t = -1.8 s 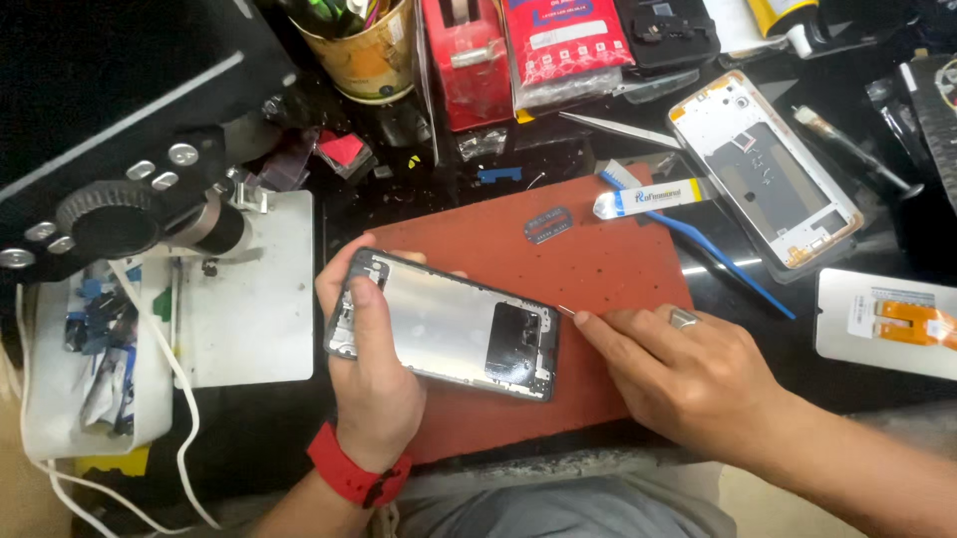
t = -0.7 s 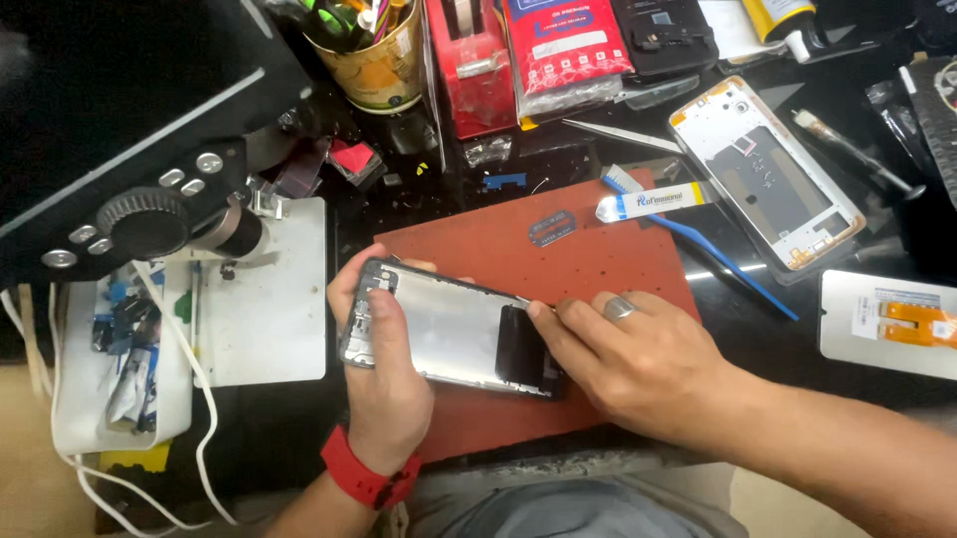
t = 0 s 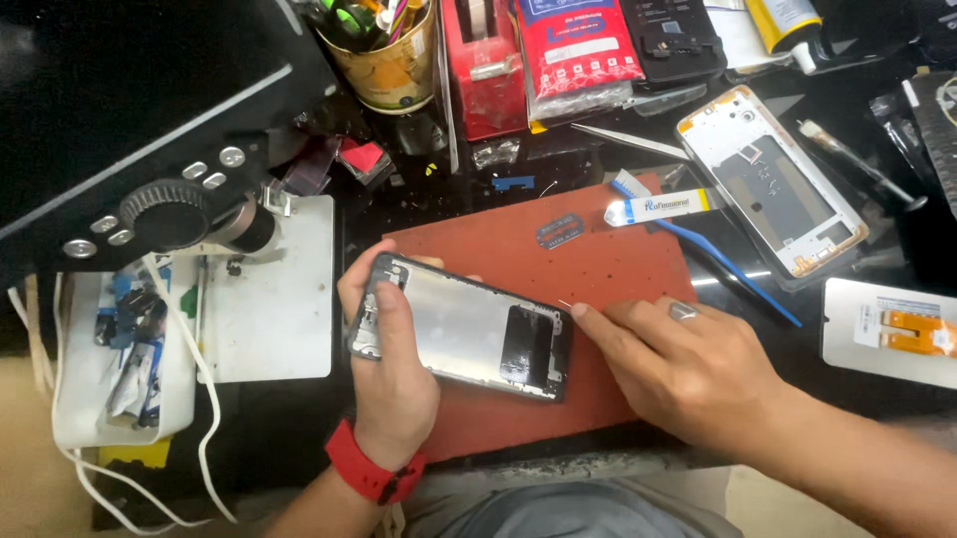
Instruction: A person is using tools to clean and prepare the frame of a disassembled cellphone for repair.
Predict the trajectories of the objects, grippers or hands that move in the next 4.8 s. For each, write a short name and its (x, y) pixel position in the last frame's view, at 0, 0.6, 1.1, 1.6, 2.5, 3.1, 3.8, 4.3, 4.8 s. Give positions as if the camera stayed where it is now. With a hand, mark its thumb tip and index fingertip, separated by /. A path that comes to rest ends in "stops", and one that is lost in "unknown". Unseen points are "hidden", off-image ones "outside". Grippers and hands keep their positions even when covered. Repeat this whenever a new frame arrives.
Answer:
metal tweezers: (598, 318) (598, 320) (599, 322) (600, 322) (567, 313) (583, 314) (631, 270) (610, 325) (592, 322)
right hand: (607, 334)/(581, 312) (622, 336)/(580, 316) (619, 339)/(585, 318) (622, 338)/(585, 318) (591, 325)/(551, 306) (587, 319)/(571, 293) (619, 298)/(621, 249) (631, 338)/(596, 321) (615, 348)/(577, 315)

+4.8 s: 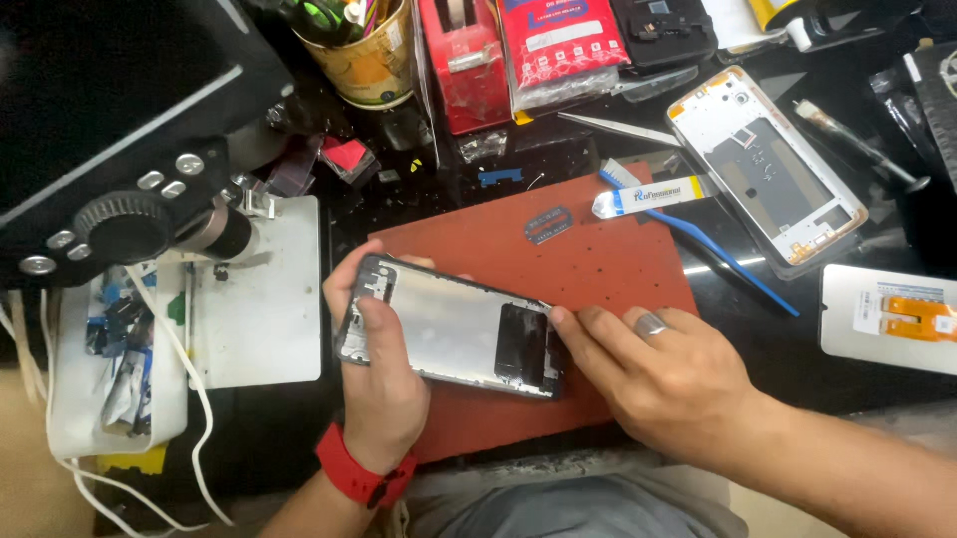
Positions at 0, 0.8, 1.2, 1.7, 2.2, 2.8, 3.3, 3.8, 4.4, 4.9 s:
metal tweezers: (577, 321) (554, 314) (587, 310) (596, 324) (580, 314) (555, 307) (559, 309) (561, 308) (598, 313) (580, 310)
right hand: (601, 348)/(562, 315) (578, 331)/(538, 304) (595, 322)/(566, 301) (612, 333)/(582, 318) (603, 325)/(565, 309) (559, 314)/(538, 293) (561, 318)/(544, 293) (560, 315)/(541, 297) (617, 330)/(579, 307) (592, 323)/(556, 303)

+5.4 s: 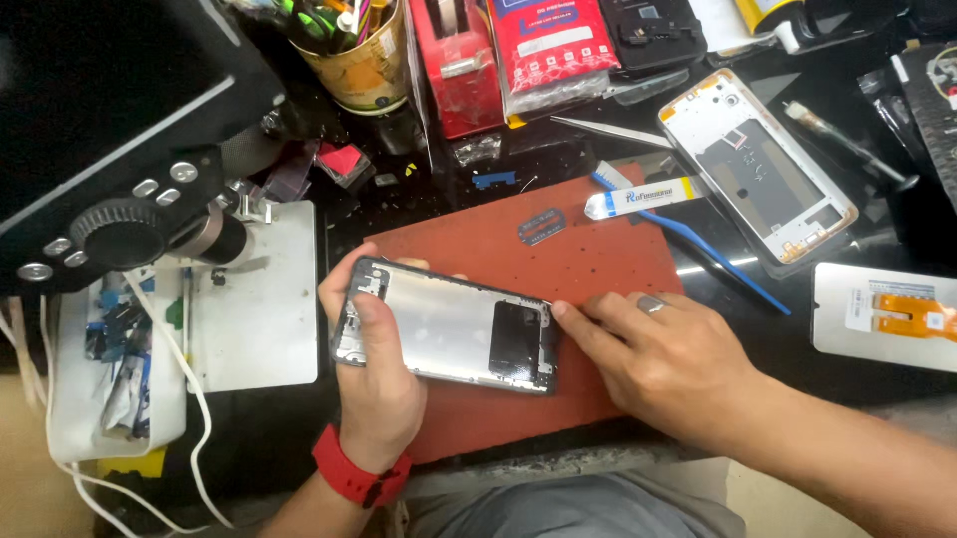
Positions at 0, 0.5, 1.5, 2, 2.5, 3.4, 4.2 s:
metal tweezers: (579, 314) (592, 312) (547, 308) (544, 310) (555, 313) (548, 310) (536, 310)
left hand: (365, 299)/(376, 251) (364, 297)/(376, 250) (383, 327)/(375, 259) (389, 333)/(379, 260) (375, 312)/(381, 257) (374, 310)/(380, 256) (379, 318)/(382, 260)
right hand: (598, 331)/(560, 309) (609, 331)/(573, 305) (577, 331)/(524, 305) (577, 332)/(521, 304) (574, 324)/(535, 313) (566, 319)/(524, 305) (562, 318)/(511, 304)

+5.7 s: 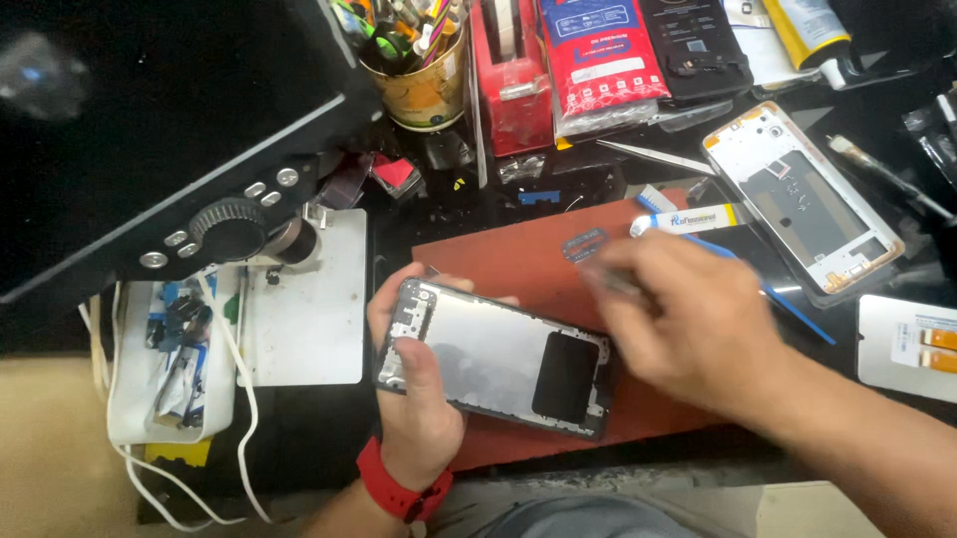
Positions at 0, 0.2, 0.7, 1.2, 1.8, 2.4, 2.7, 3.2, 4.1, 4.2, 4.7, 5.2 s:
metal tweezers: (625, 287) (711, 244) (689, 269) (611, 342) (599, 326) (578, 318) (578, 317) (571, 317) (560, 322) (552, 322) (545, 321) (568, 322)
left hand: (408, 346)/(422, 273) (373, 361)/(397, 275) (366, 377)/(387, 282) (439, 314)/(443, 270) (443, 323)/(446, 276) (440, 333)/(434, 274) (442, 333)/(436, 274) (446, 334)/(435, 276) (457, 366)/(435, 285) stops
right hand: (607, 281)/(600, 278) (682, 249)/(742, 286) (697, 283)/(662, 242) (639, 361)/(590, 336) (622, 346)/(578, 318) (604, 333)/(563, 315) (605, 333)/(564, 316) (593, 335)/(553, 311) (576, 354)/(547, 319) (560, 356)/(535, 315) (556, 353)/(528, 313) (587, 336)/(547, 319)

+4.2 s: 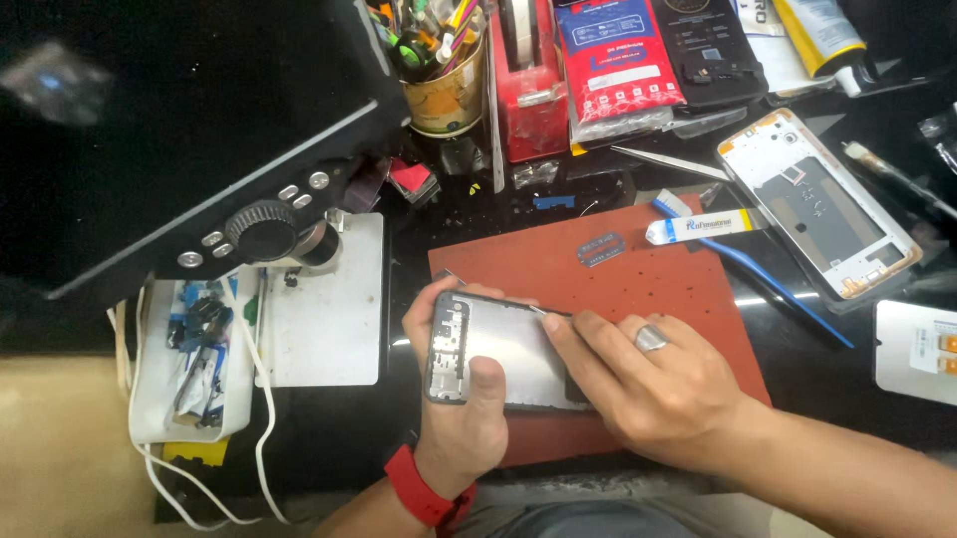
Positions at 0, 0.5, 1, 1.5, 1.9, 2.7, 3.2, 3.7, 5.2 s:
metal tweezers: (573, 326) (566, 324) (589, 326) (585, 327) (578, 324) (596, 321) (590, 318) (580, 319) (584, 312)
left hand: (488, 366)/(458, 286) (490, 365)/(462, 287) (487, 364)/(463, 284) (503, 377)/(464, 289) (501, 382)/(465, 288) (502, 375)/(462, 286) (492, 361)/(461, 282) stops
right hand: (581, 359)/(556, 319) (577, 356)/(548, 316) (608, 340)/(567, 322) (604, 337)/(563, 321) (607, 342)/(557, 321) (604, 334)/(575, 316) (611, 338)/(570, 313) (609, 329)/(555, 310) (592, 325)/(560, 306)

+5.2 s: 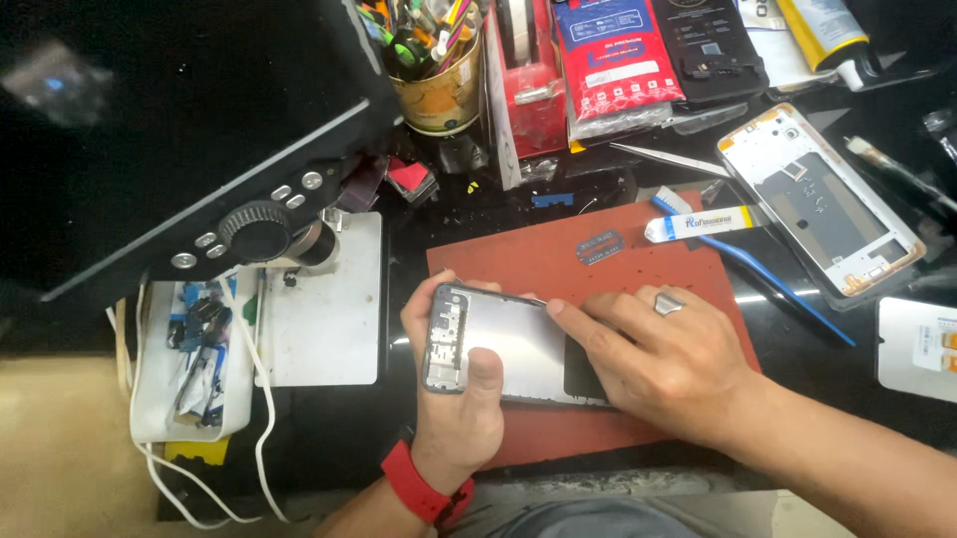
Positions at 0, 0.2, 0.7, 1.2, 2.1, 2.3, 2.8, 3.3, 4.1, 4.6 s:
black and silver phone frame: (517, 345) (517, 345) (520, 346) (516, 351) (497, 355) (501, 355) (511, 352) (516, 350) (511, 354) (508, 355)
metal tweezers: (580, 311) (579, 310) (569, 315) (564, 316) (524, 315) (504, 310) (551, 312) (570, 316) (546, 314) (537, 313)
left hand: (486, 358)/(457, 279) (488, 357)/(456, 279) (490, 359)/(458, 281) (487, 385)/(456, 282) (493, 402)/(455, 288) (497, 404)/(458, 288) (488, 387)/(457, 281) (489, 388)/(460, 281) (490, 395)/(458, 285) (501, 403)/(461, 286)
right hand: (588, 323)/(555, 304) (596, 320)/(555, 303) (588, 332)/(543, 304) (580, 341)/(544, 307) (535, 348)/(505, 302) (509, 344)/(488, 299) (567, 337)/(527, 308) (587, 330)/(546, 308) (554, 332)/(523, 304) (541, 337)/(518, 307)

